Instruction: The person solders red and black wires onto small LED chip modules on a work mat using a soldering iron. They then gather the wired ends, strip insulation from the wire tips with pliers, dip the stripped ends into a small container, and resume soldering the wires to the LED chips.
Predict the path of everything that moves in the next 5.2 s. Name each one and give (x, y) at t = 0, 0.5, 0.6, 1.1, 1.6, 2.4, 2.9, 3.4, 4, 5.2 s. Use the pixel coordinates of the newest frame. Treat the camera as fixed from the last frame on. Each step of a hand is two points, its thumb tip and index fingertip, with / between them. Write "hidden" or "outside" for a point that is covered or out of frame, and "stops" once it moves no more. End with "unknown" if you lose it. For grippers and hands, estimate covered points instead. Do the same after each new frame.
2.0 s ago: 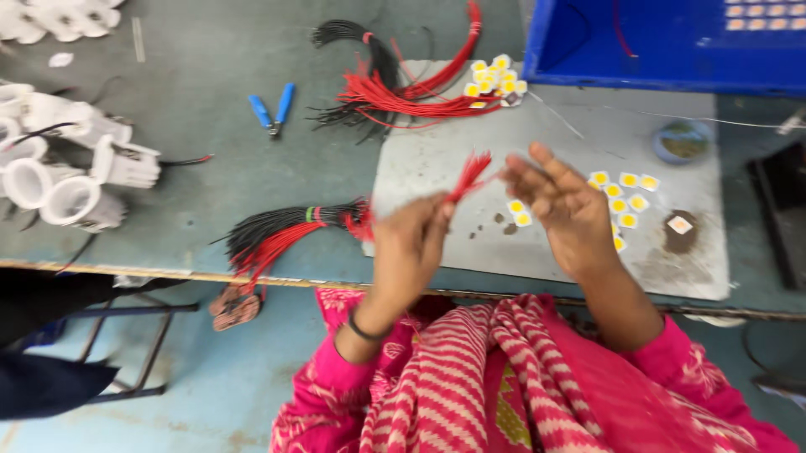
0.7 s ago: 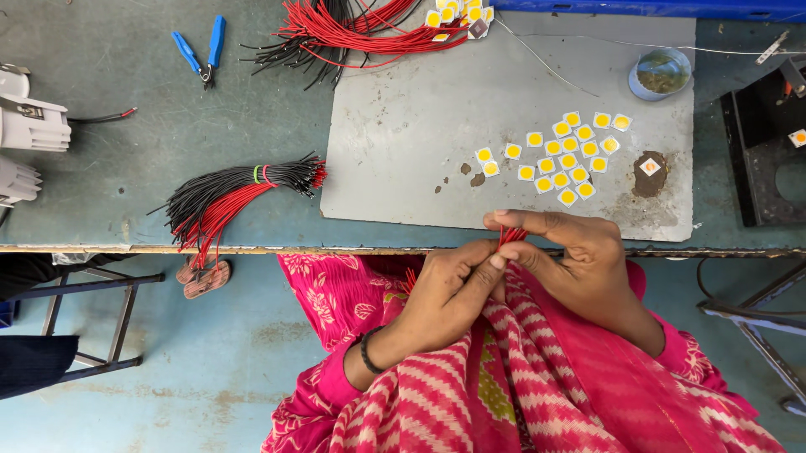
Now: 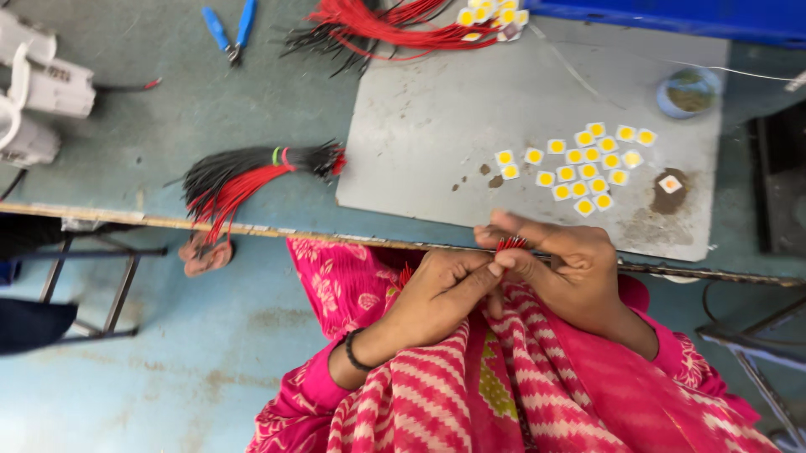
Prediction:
small bunch of red wires: (506, 248) (476, 232) (502, 221) (552, 218) (552, 224) (537, 224) (540, 223) (541, 221) (528, 214) (525, 239)
left hand: (496, 266)/(499, 294) (474, 251)/(489, 253) (496, 243)/(509, 246) (546, 234)/(558, 233) (545, 242)/(560, 240) (530, 237)/(542, 239) (534, 234)/(542, 236) (534, 234)/(541, 233) (524, 226)/(530, 232) (524, 249)/(519, 255)
right hand: (503, 257)/(502, 210) (477, 229)/(469, 203) (498, 225)/(494, 196) (554, 223)/(570, 179) (551, 225)/(555, 195) (546, 233)/(542, 227) (549, 228)/(546, 221) (551, 224)/(547, 218) (540, 229)/(550, 185) (537, 229)/(530, 211)

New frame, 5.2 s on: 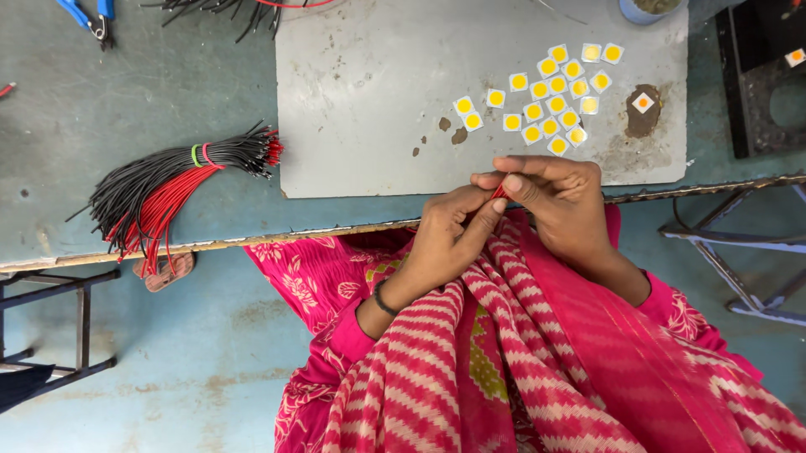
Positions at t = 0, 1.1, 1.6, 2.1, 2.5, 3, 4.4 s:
small bunch of red wires: (499, 193) (349, 184) (341, 186) (349, 190) (453, 200) (476, 208) (477, 219)
blue-handled cutting pliers: (94, 16) hidden hidden (277, 21) (555, 196) (538, 234) (535, 237)
left hand: (499, 204)/(495, 210) (343, 197)/(354, 200) (334, 198)/(348, 199) (342, 198)/(362, 198) (459, 204)/(458, 216) (497, 211)/(500, 213) (495, 224)/(500, 214)

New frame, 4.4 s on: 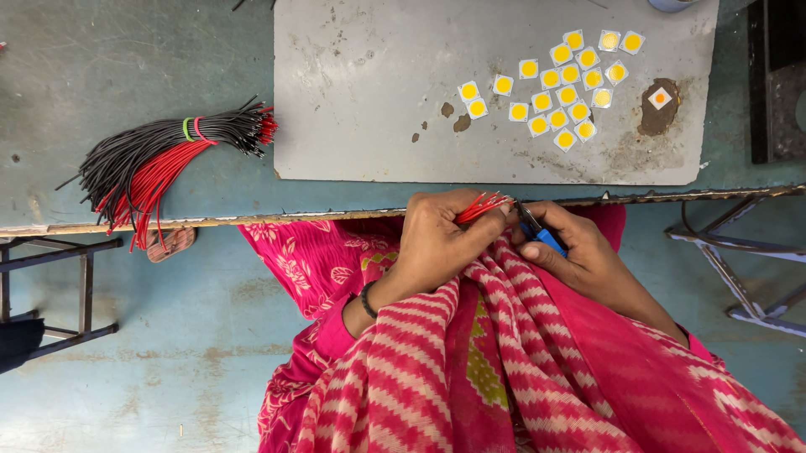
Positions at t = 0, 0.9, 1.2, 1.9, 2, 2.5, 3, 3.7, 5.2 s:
small bunch of red wires: (477, 209) (507, 207) (515, 192) (502, 190) (502, 190) (499, 197) (494, 194) (495, 202) (493, 202)
blue-handled cutting pliers: (536, 230) (555, 241) (570, 232) (556, 232) (553, 232) (545, 229) (546, 223) (547, 228) (549, 229)
left hand: (495, 215)/(502, 205) (527, 214)/(528, 203) (514, 198)/(512, 197) (504, 197)/(505, 197) (505, 196)/(505, 197) (508, 201)/(500, 191) (507, 204)/(516, 200) (507, 208)/(514, 198) (506, 210)/(519, 207)
right hand: (522, 248)/(512, 220) (553, 251)/(536, 240) (569, 245)/(550, 227) (553, 248)/(534, 226) (551, 248)/(532, 225) (540, 248)/(524, 221) (540, 240)/(524, 214) (541, 247)/(524, 217) (545, 247)/(523, 220)

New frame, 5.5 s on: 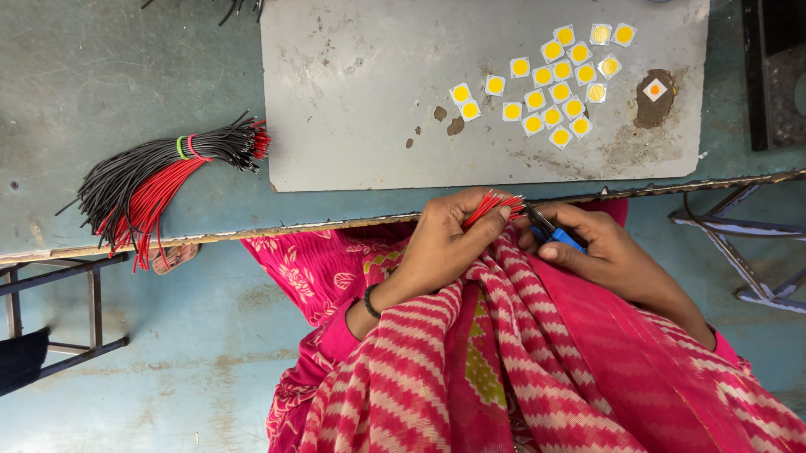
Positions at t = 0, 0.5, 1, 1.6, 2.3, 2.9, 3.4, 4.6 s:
left hand: (503, 214)/(515, 208) (505, 217)/(520, 214) (510, 217)/(520, 211) (505, 216)/(507, 196) (505, 217)/(511, 191) (506, 217)/(514, 192) (507, 223)/(516, 197) (512, 222)/(523, 197)

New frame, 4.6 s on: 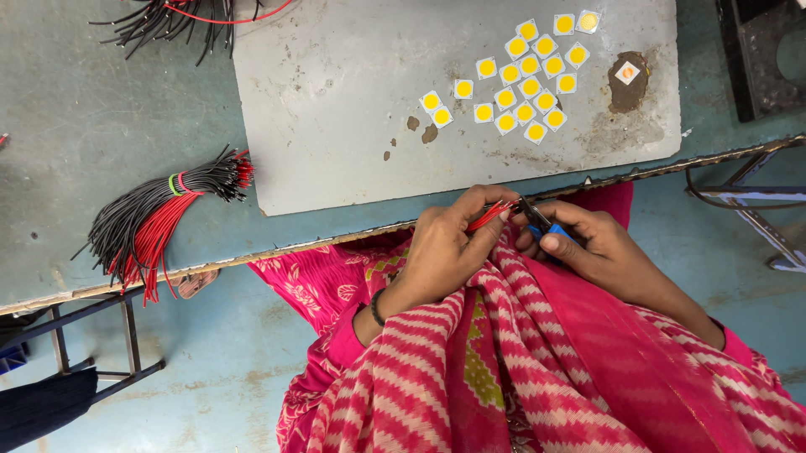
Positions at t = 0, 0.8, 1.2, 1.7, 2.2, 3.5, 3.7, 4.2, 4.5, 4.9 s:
small bunch of red wires: (489, 215) (500, 210) (499, 209) (496, 210) (495, 210) (519, 209) (518, 206) (511, 201) (507, 203) (505, 204)
blue-handled cutting pliers: (542, 224) (565, 227) (545, 224) (543, 223) (545, 221) (596, 222) (589, 219) (564, 232) (561, 229) (551, 228)
left hand: (499, 219)/(507, 192) (506, 217)/(513, 188) (509, 214)/(506, 189) (507, 215)/(507, 193) (505, 215)/(506, 192) (524, 218)/(523, 194) (519, 214)/(516, 192) (512, 206)/(507, 200) stops
right hand: (544, 241)/(520, 219) (561, 235)/(542, 225) (546, 240)/(524, 221) (543, 240)/(524, 219) (542, 239)/(529, 220) (591, 224)/(573, 220) (588, 224)/(569, 218) (562, 247)/(541, 228) (560, 246)/(537, 224) (551, 246)/(528, 221)

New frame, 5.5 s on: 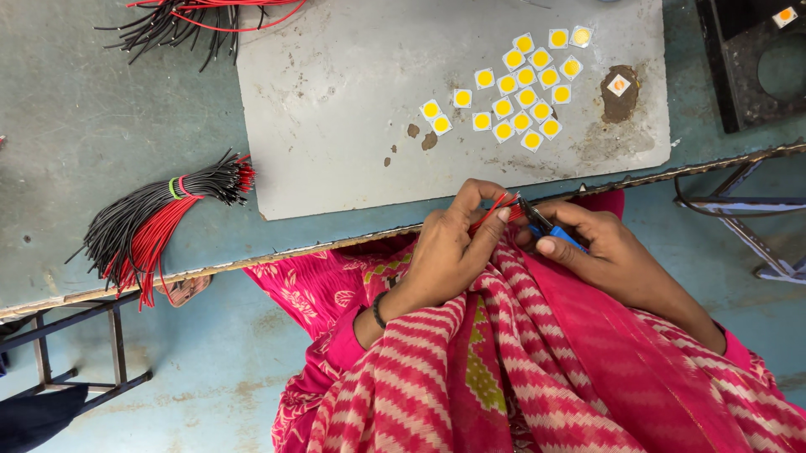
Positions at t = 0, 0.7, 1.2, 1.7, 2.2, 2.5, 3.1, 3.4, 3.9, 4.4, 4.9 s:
small bunch of red wires: (500, 210) (502, 216) (503, 215) (531, 219) (537, 214) (525, 220) (520, 224) (519, 220) (511, 209) (504, 205) (503, 205)
blue-handled cutting pliers: (542, 225) (546, 227) (547, 229) (575, 236) (603, 227) (588, 228) (576, 232) (574, 232) (575, 229) stops
left hand: (504, 213)/(502, 199) (504, 215)/(505, 200) (505, 217)/(506, 200) (532, 224)/(533, 210) (533, 217)/(529, 207) (520, 218)/(514, 221) (512, 221)/(506, 224) (512, 216)/(509, 219) (504, 206)/(502, 208) (495, 202)/(492, 207) (491, 202)/(491, 213)
right hand: (541, 244)/(523, 220) (537, 246)/(527, 218) (538, 245)/(528, 219) (564, 248)/(555, 234) (598, 233)/(582, 222) (586, 241)/(567, 222) (572, 244)/(553, 222) (570, 245)/(552, 220) (570, 242)/(553, 221) (566, 241)/(547, 221) (570, 234)/(554, 213)

